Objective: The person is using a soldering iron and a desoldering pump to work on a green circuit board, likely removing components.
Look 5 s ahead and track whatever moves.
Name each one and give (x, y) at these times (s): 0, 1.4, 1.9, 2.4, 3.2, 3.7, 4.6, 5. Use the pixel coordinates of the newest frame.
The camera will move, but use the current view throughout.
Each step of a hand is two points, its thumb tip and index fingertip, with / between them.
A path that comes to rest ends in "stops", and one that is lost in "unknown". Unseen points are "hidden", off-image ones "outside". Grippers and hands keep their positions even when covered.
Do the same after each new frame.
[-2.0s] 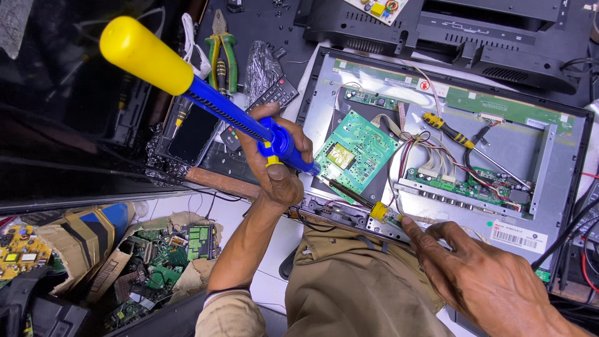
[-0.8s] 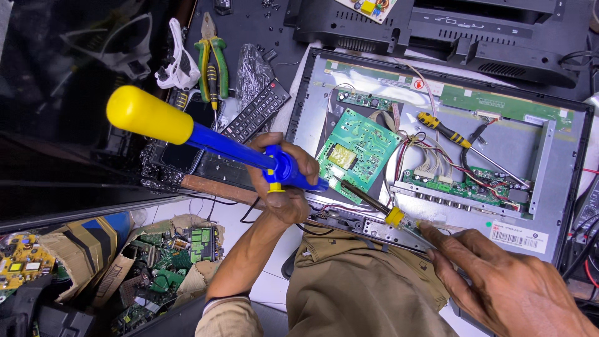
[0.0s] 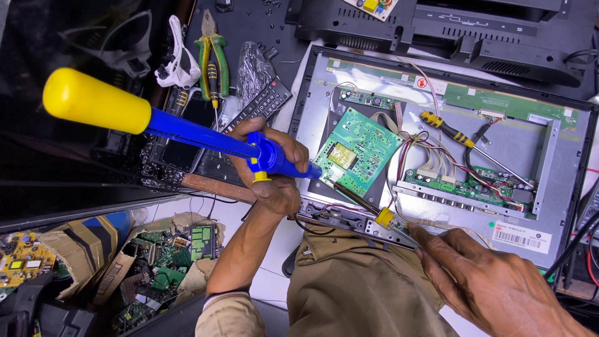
blue and yellow desoldering pump: (225, 144) (224, 146) (226, 146) (225, 146) (224, 149) (225, 149) (143, 220) (204, 107)
soldering iron with yellow collar: (391, 222) (391, 224) (390, 226) (390, 223) (391, 224) (392, 224) (400, 220) (403, 207)
left hand: (257, 194)/(258, 128) (261, 195)/(258, 129) (262, 196)/(259, 130) (262, 196)/(258, 129) (260, 196)/(257, 130) (261, 196)/(258, 130) (160, 273)/(160, 185) (251, 115)/(229, 107)
right hand: (429, 267)/(413, 223) (427, 266)/(410, 225) (426, 267)/(410, 230) (426, 264)/(415, 231) (428, 266)/(413, 229) (431, 267)/(421, 234) (440, 265)/(428, 224) (441, 249)/(427, 206)

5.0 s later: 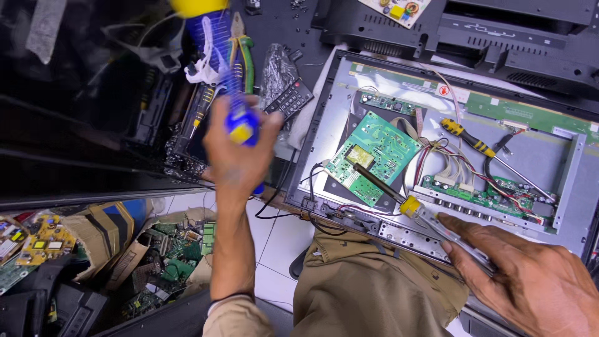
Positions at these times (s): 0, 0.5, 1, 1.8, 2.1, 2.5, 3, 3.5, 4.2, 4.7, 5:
blue and yellow desoldering pump: (234, 103) (300, 88) (312, 110) (323, 150) (331, 155) (338, 160) (337, 160) (338, 161) (338, 160) (342, 163) (343, 162)
soldering iron with yellow collar: (418, 212) (430, 211) (429, 202) (419, 222) (414, 225) (408, 225) stops
left hand: (277, 113)/(256, 104) (313, 106)/(295, 85) (320, 121)/(312, 103) (320, 160)/(327, 149) (327, 174)/(335, 153) (329, 179)/(341, 158) stops
right hand: (455, 255)/(443, 212) (464, 259)/(459, 218) (464, 248)/(457, 212) (461, 267)/(452, 228) (456, 268)/(448, 234) (446, 267)/(440, 237) (445, 266)/(436, 235) (445, 268)/(439, 237) (444, 269)/(435, 234) stops

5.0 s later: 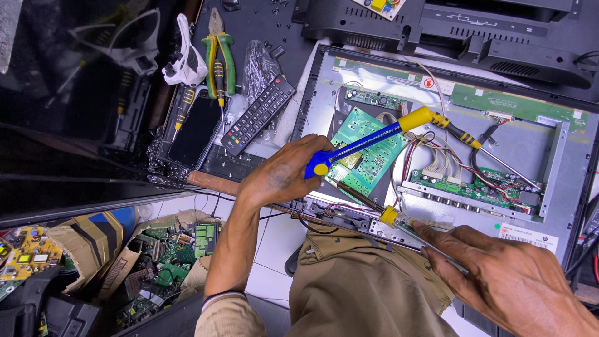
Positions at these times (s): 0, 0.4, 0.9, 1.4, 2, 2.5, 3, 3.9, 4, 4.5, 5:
blue and yellow desoldering pump: (329, 159) (330, 160) (270, 120) (266, 122) (269, 127) (317, 174) (419, 256) (382, 243) (331, 202) (240, 130) (253, 134)
soldering iron with yellow collar: (396, 219) (396, 220) (399, 215) (397, 222) (397, 220) (483, 173) (552, 141) (498, 154) (463, 175) (394, 222) (394, 220)
left hand: (318, 180)/(330, 159) (319, 180)/(333, 157) (274, 140)/(267, 119) (290, 128)/(270, 123) (291, 129)/(271, 122) (324, 184)/(310, 159) (385, 250)/(399, 231) (380, 270)/(373, 231) (330, 249)/(341, 195) (271, 184)/(270, 107) (281, 180)/(279, 111)
right hand: (435, 264)/(420, 227) (435, 262)/(420, 227) (432, 251)/(420, 214) (436, 266)/(421, 226) (434, 263)/(422, 228) (506, 230)/(519, 183) (567, 200)/(573, 159) (528, 207)/(537, 158) (496, 231)/(489, 186) (437, 269)/(416, 228) (434, 266)/(413, 223)

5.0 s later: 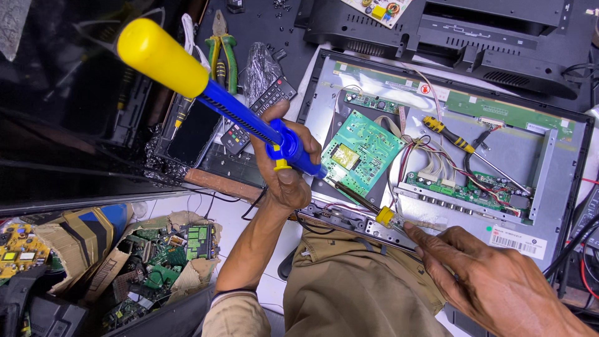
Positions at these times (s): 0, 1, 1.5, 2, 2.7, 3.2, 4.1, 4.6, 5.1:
blue and yellow desoldering pump: (257, 128) (252, 135) (243, 143) (259, 154) (317, 192) (401, 265) (312, 212) (272, 112) (274, 112)
soldering iron with yellow collar: (390, 220) (388, 223) (387, 224) (390, 227) (489, 170) (459, 169) (451, 182) (398, 230) (396, 225)
left hand: (285, 173)/(282, 108) (282, 182)/(279, 113) (274, 188)/(272, 120) (295, 199)/(291, 135) (331, 213)/(310, 173) (370, 252)/(393, 241) (315, 258)/(324, 210) (296, 161)/(298, 100) (298, 163)/(303, 103)
right hand: (429, 265)/(409, 223) (426, 273)/(408, 228) (423, 274)/(406, 229) (426, 277)/(409, 231) (512, 229)/(525, 176) (475, 217)/(476, 179) (485, 241)/(477, 192) (438, 289)/(416, 233) (435, 283)/(412, 231)

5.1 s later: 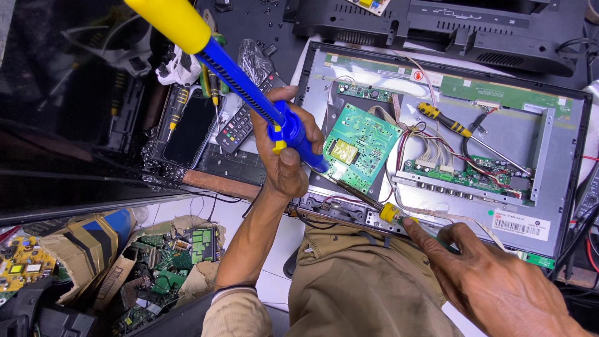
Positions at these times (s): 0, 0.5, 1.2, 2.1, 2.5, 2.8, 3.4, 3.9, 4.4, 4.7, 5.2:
blue and yellow desoldering pump: (262, 106) (266, 105) (259, 106) (257, 108) (260, 109) (249, 111) (250, 99) stops
soldering iron with yellow collar: (395, 215) (395, 215) (394, 214) (395, 213) (394, 209) (392, 205) (389, 204) stops
left hand: (288, 155)/(291, 96) (291, 156)/(294, 96) (289, 156)/(291, 98) (287, 159)/(288, 99) (287, 160)/(288, 100) (281, 158)/(281, 99) (278, 146)/(279, 88) (273, 144)/(274, 88) stops
right hand: (438, 271)/(412, 220) (467, 274)/(409, 222) (463, 274)/(409, 221) (461, 270)/(410, 219) (460, 262)/(410, 219) (460, 255)/(407, 217) (459, 252)/(403, 214) (458, 250)/(403, 214) (458, 252)/(402, 214) (462, 246)/(402, 214) (461, 245)/(401, 213)

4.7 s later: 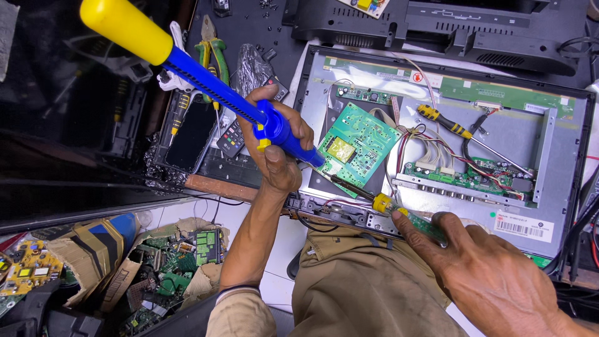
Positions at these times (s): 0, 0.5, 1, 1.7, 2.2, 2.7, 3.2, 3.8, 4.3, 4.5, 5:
blue and yellow desoldering pump: (243, 107) (245, 107) (245, 106) (246, 107) (247, 107) (249, 105) (255, 107) (282, 146) (229, 152) (259, 161) (278, 149)
soldering iron with yellow collar: (388, 206) (389, 206) (388, 207) (389, 206) (389, 206) (389, 207) (389, 207) (396, 208) (446, 187) (429, 192) (426, 198)
left hand: (270, 151)/(272, 94) (271, 150)/(274, 94) (272, 150)/(275, 95) (274, 150)/(276, 94) (275, 151)/(276, 95) (273, 149)/(276, 94) (278, 153)/(282, 96) (320, 179)/(319, 135) (263, 188)/(249, 146) (286, 168)/(261, 151) (317, 181)/(275, 142)
right hand: (465, 249)/(404, 217) (464, 249)/(402, 216) (460, 261)/(401, 216) (461, 256)/(403, 215) (460, 256)/(402, 215) (459, 257)/(402, 215) (460, 259)/(403, 216) (466, 261)/(410, 212) (496, 236)/(469, 189) (474, 239)/(447, 190) (471, 242)/(445, 196)

